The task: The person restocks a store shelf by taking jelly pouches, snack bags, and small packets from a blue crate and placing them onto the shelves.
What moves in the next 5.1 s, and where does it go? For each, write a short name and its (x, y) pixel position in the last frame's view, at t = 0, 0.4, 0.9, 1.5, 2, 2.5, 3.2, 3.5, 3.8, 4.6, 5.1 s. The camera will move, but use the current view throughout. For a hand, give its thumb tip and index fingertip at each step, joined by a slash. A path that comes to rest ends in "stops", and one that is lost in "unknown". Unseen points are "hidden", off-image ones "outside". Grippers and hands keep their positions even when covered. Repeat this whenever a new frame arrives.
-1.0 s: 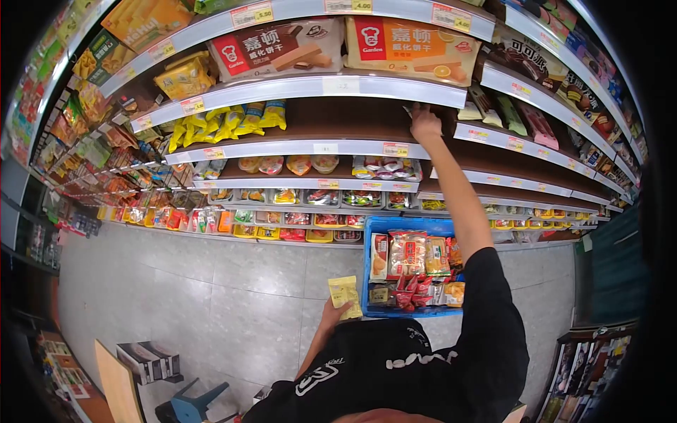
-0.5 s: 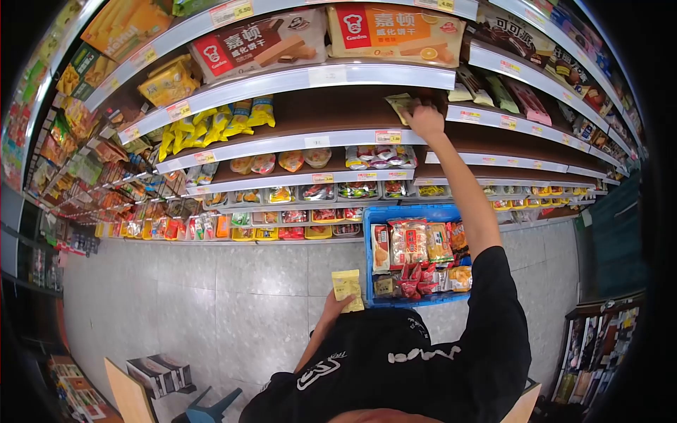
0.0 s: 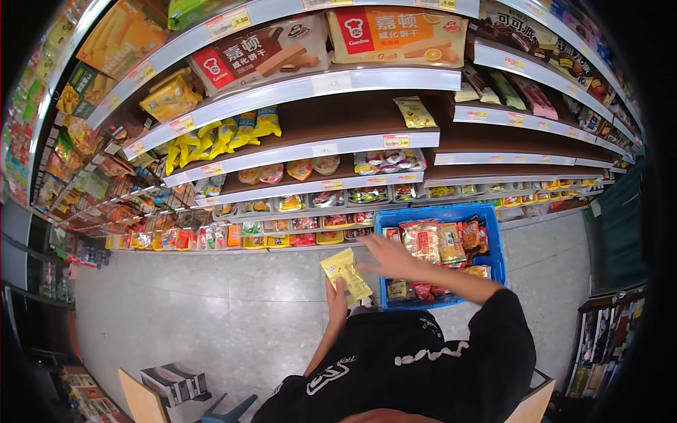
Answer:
pale yellow snack packet: (415, 112) (415, 112) (415, 112) (416, 115) (402, 111) stops
pale yellow snack packet: (345, 275) (371, 189) (385, 95) (360, 116) stops
left hand: (340, 280)/(339, 273) (343, 276)/(347, 269) (350, 285)/(350, 277) (341, 292)/(344, 289) (341, 289)/(345, 287) (329, 298)/(332, 296) (324, 328)/(322, 324) (317, 293)/(317, 289) (286, 282)/(292, 280) (244, 258)/(253, 259) (252, 257)/(262, 260)
right hand: (363, 261)/(365, 236) (383, 201)/(389, 183) (376, 106)/(385, 102) (376, 110)/(382, 97) (411, 119)/(409, 109) (388, 152)/(384, 144) (370, 322)/(363, 316) (359, 306)/(355, 298) (261, 223)/(257, 210) (224, 127)/(229, 113) (281, 135)/(279, 116)

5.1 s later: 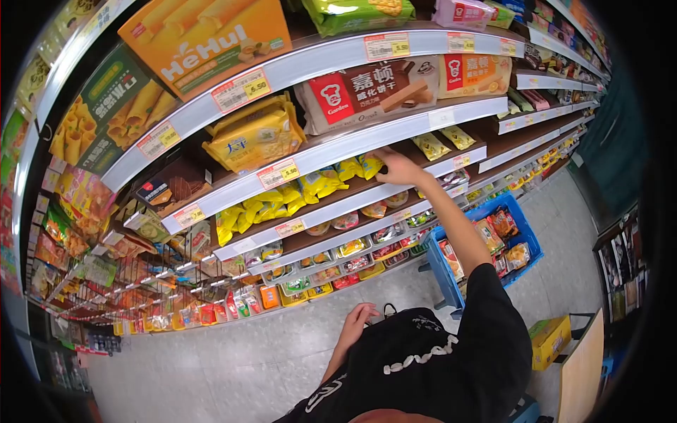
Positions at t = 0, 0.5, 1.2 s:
right hand: (379, 174)/(371, 155) (262, 204)/(262, 182) (338, 161)/(334, 147)

